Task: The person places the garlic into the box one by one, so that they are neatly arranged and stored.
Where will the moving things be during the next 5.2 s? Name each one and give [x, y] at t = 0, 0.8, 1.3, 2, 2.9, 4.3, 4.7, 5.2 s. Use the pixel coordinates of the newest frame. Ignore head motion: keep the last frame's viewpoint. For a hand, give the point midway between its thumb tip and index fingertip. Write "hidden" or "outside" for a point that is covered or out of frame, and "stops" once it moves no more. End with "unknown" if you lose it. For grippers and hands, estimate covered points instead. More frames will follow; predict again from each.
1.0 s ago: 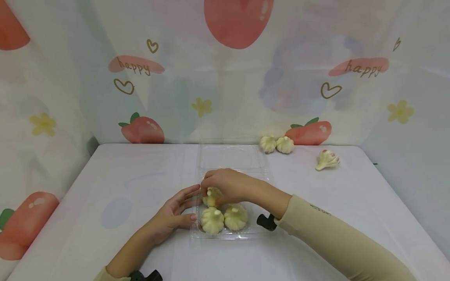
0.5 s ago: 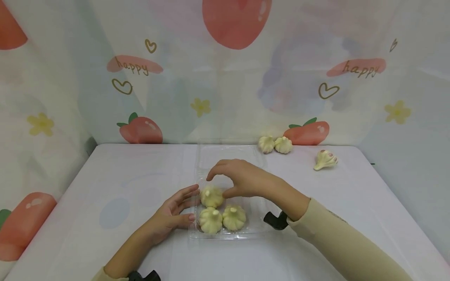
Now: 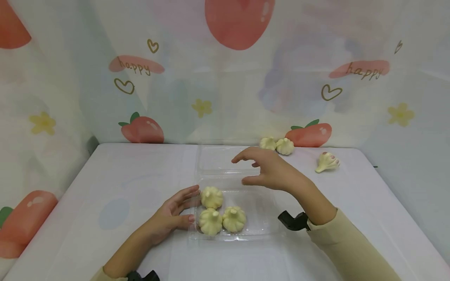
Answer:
white garlic bulb: [268, 144] [268, 144] [268, 144] [266, 145] [268, 149] [273, 165] [275, 164] [281, 159]
right hand: [246, 172] [276, 140] [279, 144] [278, 149] [276, 148] [277, 164] [280, 162] [286, 158]

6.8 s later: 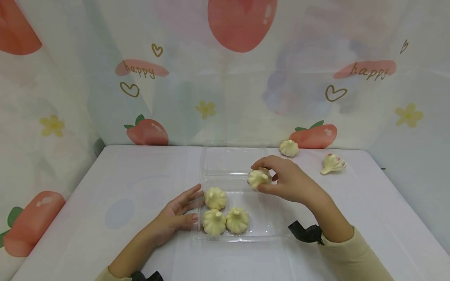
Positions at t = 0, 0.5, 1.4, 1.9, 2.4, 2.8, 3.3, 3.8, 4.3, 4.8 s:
white garlic bulb: [258, 180] [252, 186] [244, 198] [246, 200] [238, 198] stops
right hand: [263, 179] [255, 187] [251, 195] [256, 193] [253, 194] [254, 192] [273, 168] [295, 151] [322, 143] [334, 142]

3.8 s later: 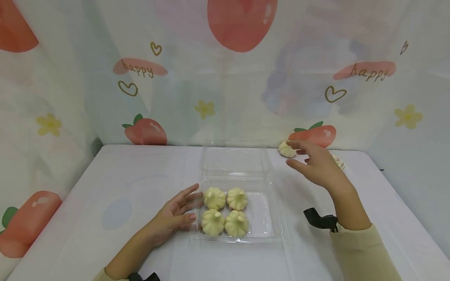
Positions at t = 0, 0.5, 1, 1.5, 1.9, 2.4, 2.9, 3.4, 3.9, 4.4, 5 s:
purple-tinged garlic bulb: [338, 163] [338, 163] [338, 163] [338, 163] [338, 163] [328, 167] [323, 166] [315, 162] [305, 163] [294, 167] [285, 172]
right hand: [294, 152] [321, 144] [333, 143] [335, 149] [335, 157] [331, 164] [324, 165] [311, 161] [301, 162] [294, 166] [286, 171]

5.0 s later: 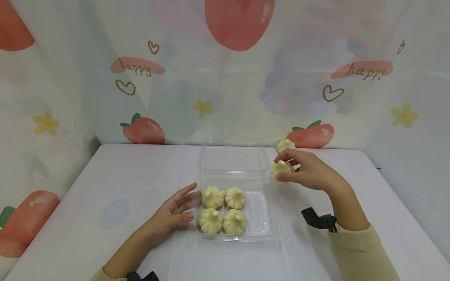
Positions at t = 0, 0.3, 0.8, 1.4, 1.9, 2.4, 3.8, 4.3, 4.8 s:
purple-tinged garlic bulb: [282, 170] [277, 174] [268, 183] [259, 192] [261, 208] [261, 221] stops
right hand: [283, 170] [278, 175] [271, 184] [263, 195] [264, 212] [264, 224] [262, 197] [273, 173] [281, 164]

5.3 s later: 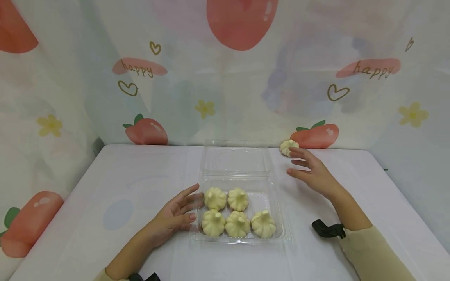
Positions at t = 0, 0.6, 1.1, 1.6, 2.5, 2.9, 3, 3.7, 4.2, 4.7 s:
white garlic bulb: [288, 148] [288, 148] [288, 149] [293, 162] [292, 164] [286, 169] [285, 169] [274, 176] [268, 181] [263, 186]
right hand: [295, 158] [306, 149] [296, 147] [300, 155] [297, 160] [291, 163] [289, 165] [279, 172] [271, 179] [265, 187]

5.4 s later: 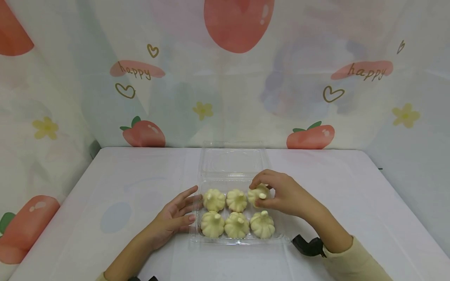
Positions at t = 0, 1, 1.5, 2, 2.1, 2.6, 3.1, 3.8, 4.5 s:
right hand: [261, 196] [263, 189] [275, 166] [278, 167] [281, 164] [283, 176] [288, 185] [295, 231] [291, 244]

